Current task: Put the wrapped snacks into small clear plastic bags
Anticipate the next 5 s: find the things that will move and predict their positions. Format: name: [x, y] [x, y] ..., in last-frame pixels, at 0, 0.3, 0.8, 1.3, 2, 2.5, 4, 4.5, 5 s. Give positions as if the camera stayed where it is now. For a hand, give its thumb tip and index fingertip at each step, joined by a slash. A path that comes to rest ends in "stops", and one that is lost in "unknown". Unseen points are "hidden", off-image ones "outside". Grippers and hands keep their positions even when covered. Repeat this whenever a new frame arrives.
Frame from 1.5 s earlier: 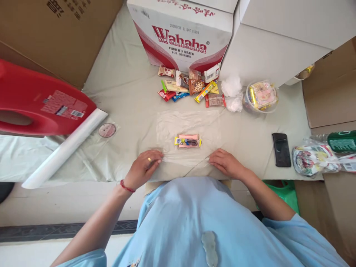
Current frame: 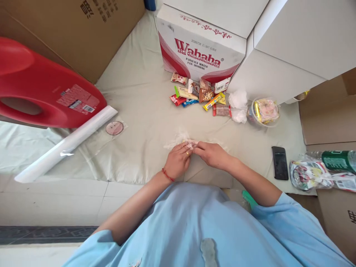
pink and yellow snack bundle: [190, 145] [190, 146] [189, 145] [195, 145] [194, 143] [194, 142] [240, 126] [270, 107] [267, 107]
clear plastic wrap piece: [190, 143] [196, 146] [195, 146] [200, 145] [198, 143] [197, 140] [237, 125] [270, 106] [267, 106]
left hand: [188, 154]/[197, 149] [166, 136]/[170, 135] [179, 145]/[176, 137] [193, 150]/[196, 143] [194, 157]/[200, 144] [194, 157]/[200, 144] [182, 149]/[185, 148] [187, 150]/[188, 148] [188, 149]/[189, 148]
right hand: [198, 153]/[194, 154] [194, 155]/[191, 158] [197, 158]/[188, 155] [196, 156]/[187, 151] [216, 143]/[214, 141] [207, 139]/[210, 131] [240, 127]/[235, 120] [280, 93]/[277, 94] [273, 101]/[273, 103]

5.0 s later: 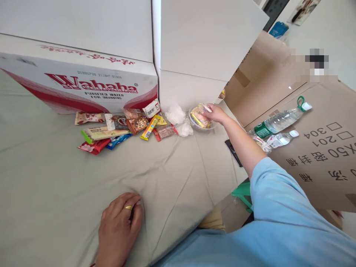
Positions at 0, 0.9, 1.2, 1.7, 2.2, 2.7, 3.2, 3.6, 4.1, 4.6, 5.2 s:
pink and yellow snack bundle: [202, 113] [203, 117] [208, 116] [226, 102] [226, 96] stops
round clear plastic tub of snacks: [201, 119] [201, 122] [205, 121] [224, 107] [224, 100] stops
clear plastic wrap piece: hidden hidden hidden hidden hidden [183, 130] [157, 154] [142, 170] [141, 172] [135, 171] [138, 166]
left hand: [138, 204]/[141, 200] [138, 203]/[141, 199] [138, 204]/[142, 199] [139, 205]/[141, 200] [136, 205]/[139, 199] [137, 203]/[142, 200] [146, 180]/[127, 163] [142, 177]/[137, 170] [101, 176]/[110, 180] [109, 177]/[109, 176] [126, 180]/[118, 175]
right hand: [205, 106]/[206, 107] [202, 133]/[204, 128] [210, 133]/[208, 129] [227, 116]/[227, 112] [223, 110]/[226, 103] [190, 133]/[185, 128] [159, 155]/[165, 158] [150, 164]/[156, 168] [165, 154]/[172, 159] [165, 165]/[172, 165] [167, 164]/[176, 168]

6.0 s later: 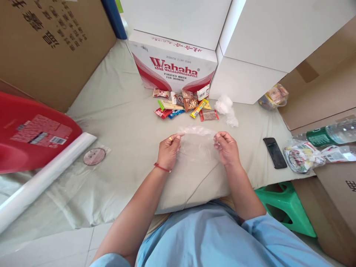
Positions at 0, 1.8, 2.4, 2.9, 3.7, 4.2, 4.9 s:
clear plastic wrap piece: [197, 144] [198, 151] [200, 148] [201, 155] [198, 154] [191, 159] [191, 159]
cream snack bar with green ends: [171, 106] [171, 106] [171, 106] [171, 106] [171, 106] [167, 97] [192, 154]
right hand: [216, 135]/[217, 136] [216, 126]/[213, 130] [219, 124]/[216, 129] [215, 128]/[213, 131] [207, 127]/[203, 128] [175, 100]/[173, 101] [192, 144]/[190, 145]

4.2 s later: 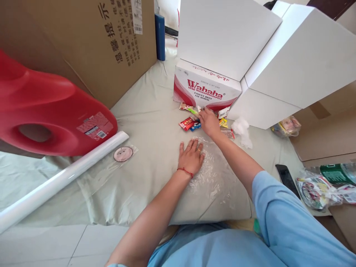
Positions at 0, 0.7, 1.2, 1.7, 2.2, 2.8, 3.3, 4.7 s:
cream snack bar with green ends: [195, 113] [210, 168] [222, 169] [206, 160] stops
yellow and orange snack bar: [218, 126] [218, 126] [218, 126] [218, 126] [218, 126] [215, 129] [208, 148] [208, 158]
left hand: [203, 154]/[203, 145] [199, 151]/[201, 142] [196, 151]/[196, 142] [193, 148]/[196, 144] [198, 153]/[202, 155] [199, 147]/[199, 144] [195, 142]/[196, 143] [190, 140]/[191, 140]
right hand: [200, 117]/[198, 116] [211, 158]/[208, 159] [223, 174]/[220, 165] [208, 160]/[206, 156] [199, 135]/[198, 135] [219, 129]/[215, 126] [212, 150]/[209, 146] [211, 167]/[209, 152]

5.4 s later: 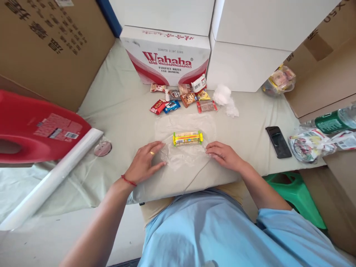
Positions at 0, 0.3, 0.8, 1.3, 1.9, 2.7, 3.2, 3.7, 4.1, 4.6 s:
clear plastic wrap piece: [186, 144] [186, 139] [184, 134] [186, 131] [186, 130] [189, 138] [185, 138] [190, 135] [193, 137] [191, 138]
cream snack bar with green ends: [188, 142] [188, 142] [188, 142] [188, 142] [189, 140] [182, 141] [181, 141] [186, 137] [191, 141] [189, 142]
yellow and orange snack bar: [188, 137] [188, 137] [188, 137] [188, 137] [188, 136] [182, 137] [180, 136] [186, 134] [190, 135] [188, 137]
left hand: [164, 162]/[166, 147] [160, 147]/[162, 149] [160, 139]/[159, 137] [162, 142]/[167, 135] [178, 139]/[182, 135] [165, 129]/[169, 127] [161, 130]/[160, 127] [174, 135]/[174, 136] [187, 149]/[190, 134] [187, 148]/[190, 134]
right hand: [210, 154]/[204, 155] [208, 136]/[208, 137] [203, 127]/[205, 129] [200, 116]/[197, 114] [186, 122]/[186, 123] [187, 145]/[181, 148] [185, 150]/[177, 148] [185, 148]/[178, 148] [204, 135]/[200, 132] [204, 133]/[211, 134]

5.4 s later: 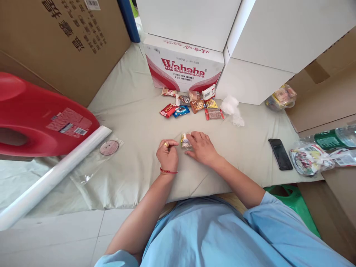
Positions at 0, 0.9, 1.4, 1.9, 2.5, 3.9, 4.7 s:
clear plastic wrap piece: [188, 141] [223, 130] [247, 105] [248, 106] stops
cream snack bar with green ends: [187, 145] [221, 130] [247, 105] [247, 107] stops
yellow and orange snack bar: [187, 138] [226, 129] [250, 103] [250, 105] stops
clear plastic wrap piece: [238, 119] [238, 119] [238, 119] [238, 119] [236, 126] [225, 133] [214, 138]
left hand: [172, 148]/[178, 145] [213, 134]/[210, 131] [208, 134]/[205, 132] [210, 136]/[207, 134] [210, 136]/[208, 136] [204, 135]/[201, 135] [199, 130]/[191, 133]
right hand: [186, 150]/[185, 137] [225, 131]/[222, 127] [251, 103]/[248, 105] unknown

